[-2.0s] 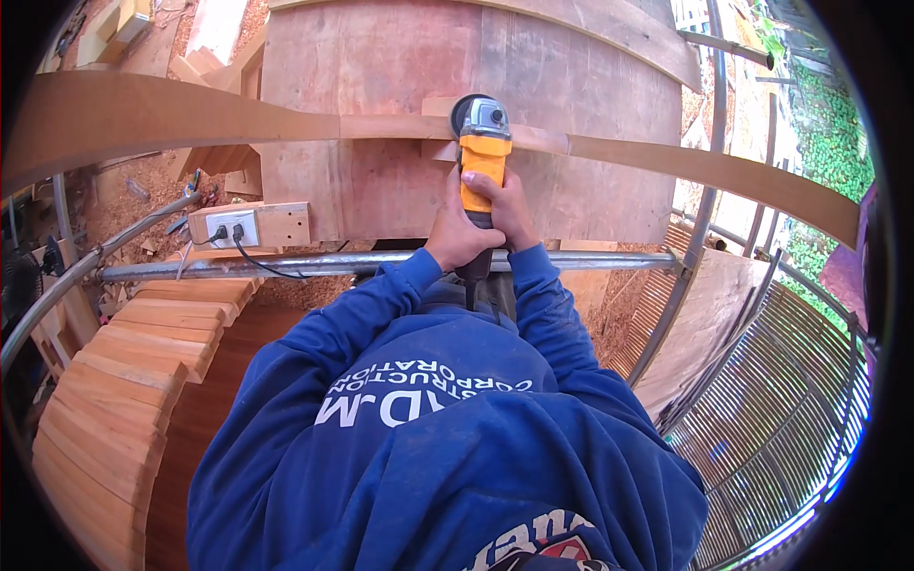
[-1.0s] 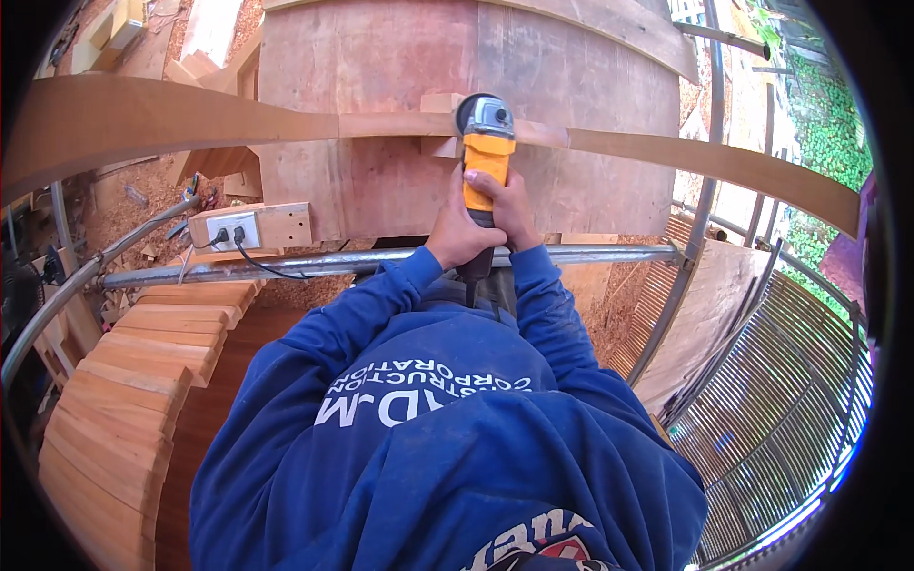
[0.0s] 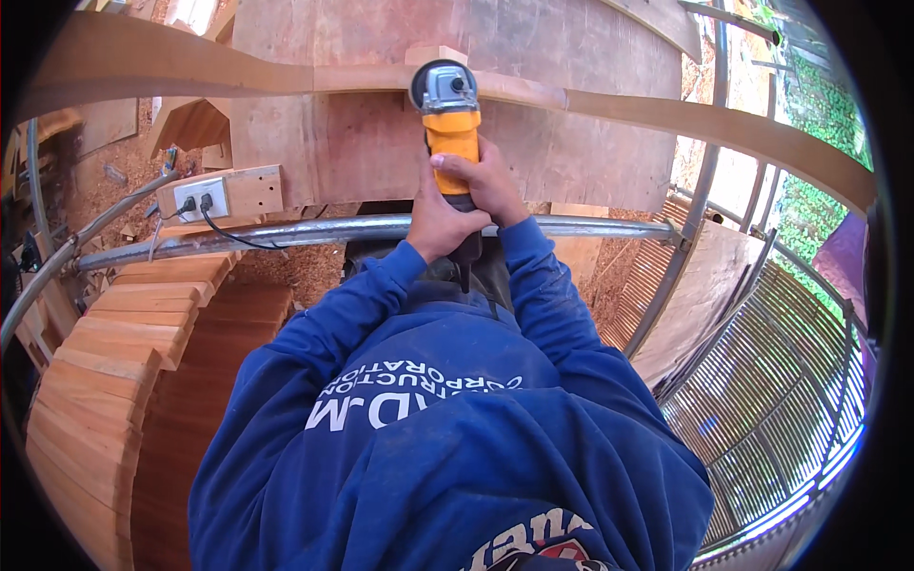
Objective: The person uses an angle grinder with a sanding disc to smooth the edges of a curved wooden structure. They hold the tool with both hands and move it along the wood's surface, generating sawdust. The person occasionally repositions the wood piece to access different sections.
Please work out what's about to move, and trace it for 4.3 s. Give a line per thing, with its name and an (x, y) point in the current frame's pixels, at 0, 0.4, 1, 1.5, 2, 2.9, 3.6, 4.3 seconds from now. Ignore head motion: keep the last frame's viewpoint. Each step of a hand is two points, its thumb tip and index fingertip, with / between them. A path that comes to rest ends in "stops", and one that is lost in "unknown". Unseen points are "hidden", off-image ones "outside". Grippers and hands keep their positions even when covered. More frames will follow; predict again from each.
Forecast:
yellow angle grinder: (453, 143) (455, 140) (435, 131) (480, 149) (472, 160) (472, 157) (501, 158) (451, 146)
left hand: (485, 212)/(448, 156) (491, 208)/(451, 152) (474, 199)/(439, 147) (504, 218)/(478, 161) (497, 226)/(470, 171) (497, 221)/(470, 170) (512, 226)/(497, 171) (473, 213)/(449, 162)
right hand: (437, 160)/(438, 138) (441, 155)/(441, 137) (423, 149)/(421, 131) (469, 162)/(466, 146) (460, 173)/(457, 155) (457, 172)/(458, 151) (485, 168)/(482, 151) (436, 159)/(435, 140)

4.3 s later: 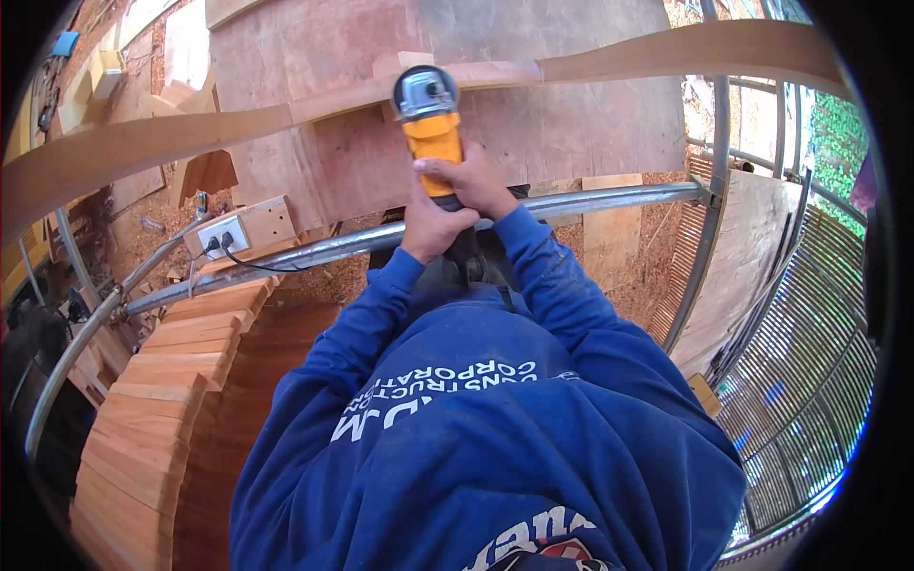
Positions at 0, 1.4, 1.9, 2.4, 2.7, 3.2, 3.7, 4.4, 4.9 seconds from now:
yellow angle grinder: (436, 146) (469, 140) (466, 142) (388, 142) (460, 138) (428, 139) (421, 133) (442, 126) (444, 129)
left hand: (473, 207)/(441, 162) (502, 204)/(467, 153) (498, 205)/(463, 155) (438, 201)/(405, 157) (490, 205)/(456, 153) (467, 201)/(439, 156) (466, 196)/(435, 149) (475, 193)/(436, 134) (475, 193)/(442, 136)
right hand: (419, 162)/(420, 143) (451, 153)/(453, 138) (448, 157)/(449, 142) (377, 164)/(380, 143) (441, 156)/(441, 140) (414, 155)/(415, 136) (410, 151)/(413, 133) (424, 142)/(427, 127) (429, 142)/(433, 129)

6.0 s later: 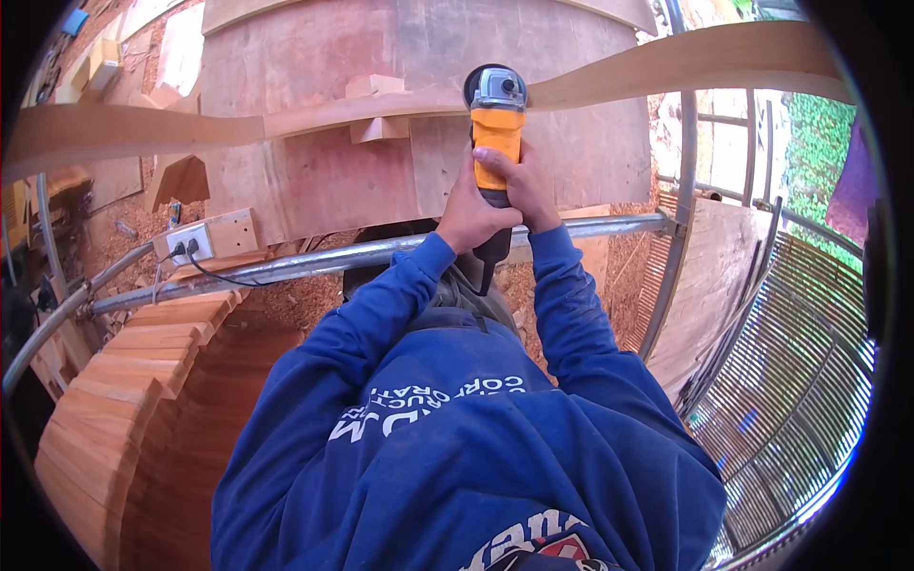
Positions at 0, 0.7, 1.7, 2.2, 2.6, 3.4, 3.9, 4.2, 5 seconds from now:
yellow angle grinder: (494, 138) (358, 156) (375, 157) (326, 164) (320, 166) (449, 151) (409, 153) (461, 156) (391, 160)
left hand: (517, 212)/(491, 151) (392, 216)/(358, 164) (402, 227)/(376, 167) (360, 230)/(336, 180) (355, 232)/(328, 183) (461, 224)/(438, 156) (435, 223)/(411, 166) (480, 227)/(455, 166) (417, 233)/(375, 171)
right hand: (478, 151)/(481, 138) (342, 170)/(346, 155) (353, 171)/(361, 155) (306, 183)/(317, 164) (300, 185)/(311, 164) (429, 159)/(432, 152) (391, 167)/(397, 156) (445, 166)/(446, 157) (374, 173)/(377, 161)

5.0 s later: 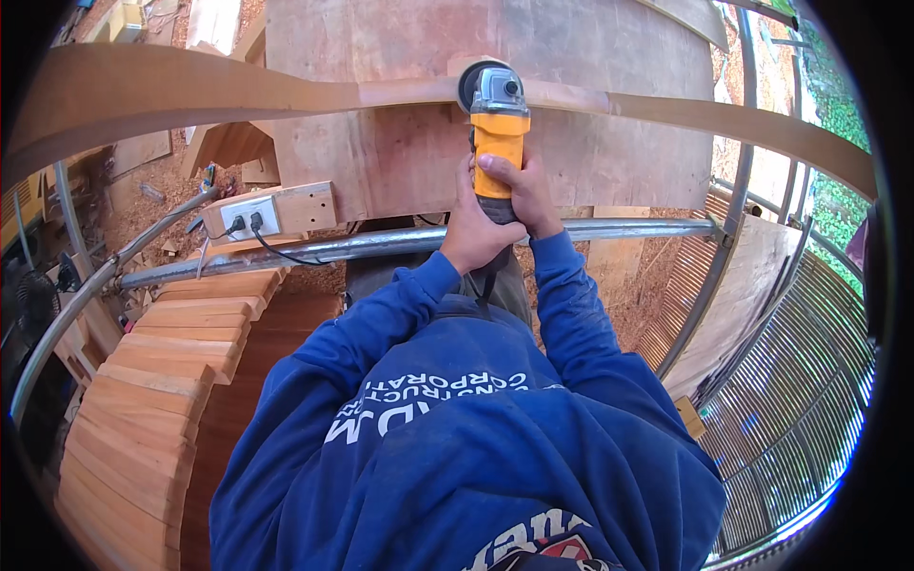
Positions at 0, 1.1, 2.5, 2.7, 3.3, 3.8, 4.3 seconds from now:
yellow angle grinder: (497, 146) (447, 140) (498, 148) (477, 146) (506, 142) (480, 139) (557, 158)
left hand: (516, 223)/(476, 153) (474, 218)/(435, 153) (512, 230)/(481, 159) (503, 228)/(466, 160) (526, 222)/(494, 154) (516, 221)/(477, 155) (574, 232)/(546, 170)
right hand: (483, 158)/(480, 144) (431, 152)/(432, 136) (477, 161)/(478, 144) (459, 159)/(461, 143) (488, 153)/(488, 141) (467, 155)/(467, 137) (546, 167)/(542, 153)

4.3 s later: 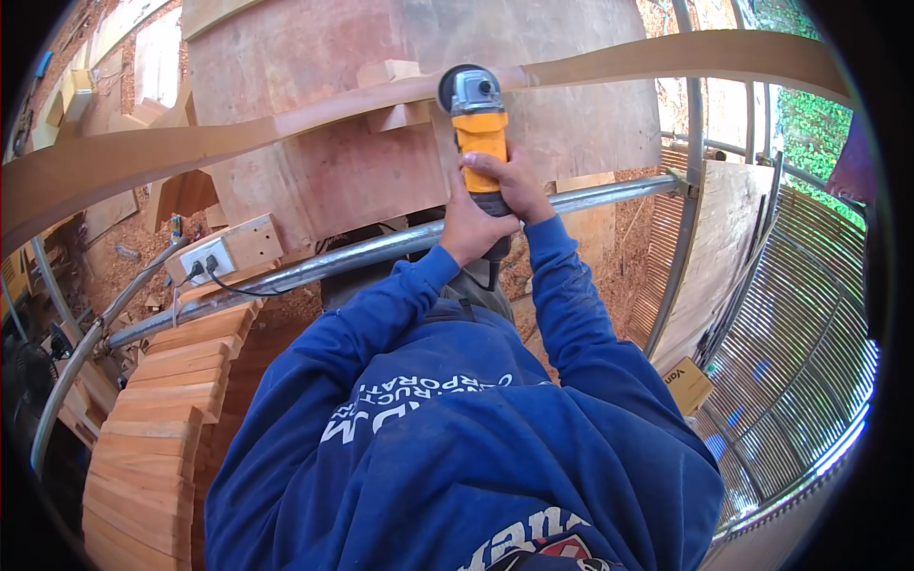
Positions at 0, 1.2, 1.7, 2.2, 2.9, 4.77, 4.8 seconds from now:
yellow angle grinder: (481, 144) (495, 140) (525, 134) (457, 153) (497, 131) (456, 131) (461, 128)
left hand: (515, 215)/(475, 159) (535, 209)/(490, 157) (561, 207)/(516, 151) (507, 218)/(457, 172) (519, 216)/(483, 149) (478, 215)/(444, 148) (482, 214)/(448, 146)
right hand: (469, 155)/(466, 142) (483, 155)/(481, 139) (512, 150)/(511, 132) (450, 173)/(440, 153) (486, 144)/(477, 130) (442, 147)/(435, 129) (447, 143)/(440, 126)

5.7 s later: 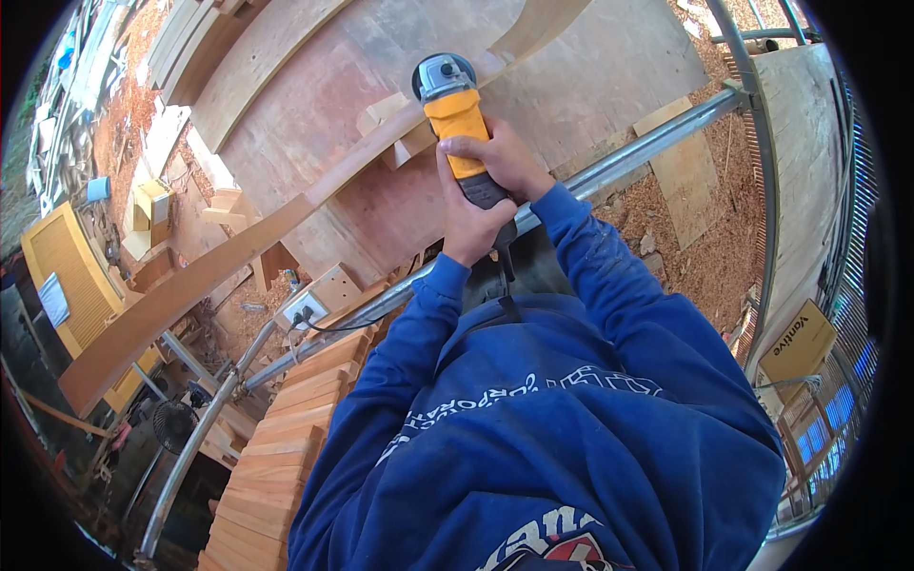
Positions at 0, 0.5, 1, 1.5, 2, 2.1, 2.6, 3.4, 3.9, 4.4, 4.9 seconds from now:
yellow angle grinder: (458, 126) (454, 124) (430, 145) (401, 173) (398, 186) (416, 175) (405, 187) (370, 213) (417, 198) (368, 218) (437, 205)
left hand: (507, 201)/(452, 143) (507, 198)/(452, 142) (485, 214)/(430, 161) (456, 239)/(405, 189) (455, 250)/(403, 199) (470, 244)/(418, 189) (462, 250)/(403, 199) (425, 271)/(366, 227) (461, 273)/(406, 211) (435, 271)/(372, 230) (324, 211)/(263, 215)
right hand: (444, 144)/(442, 130) (442, 143)/(441, 130) (420, 166)/(419, 151) (390, 196)/(392, 179) (388, 208)/(391, 186) (403, 197)/(404, 174) (395, 209)/(394, 186) (362, 234)/(361, 213) (402, 221)/(400, 193) (360, 242)/(360, 217) (423, 225)/(424, 200)

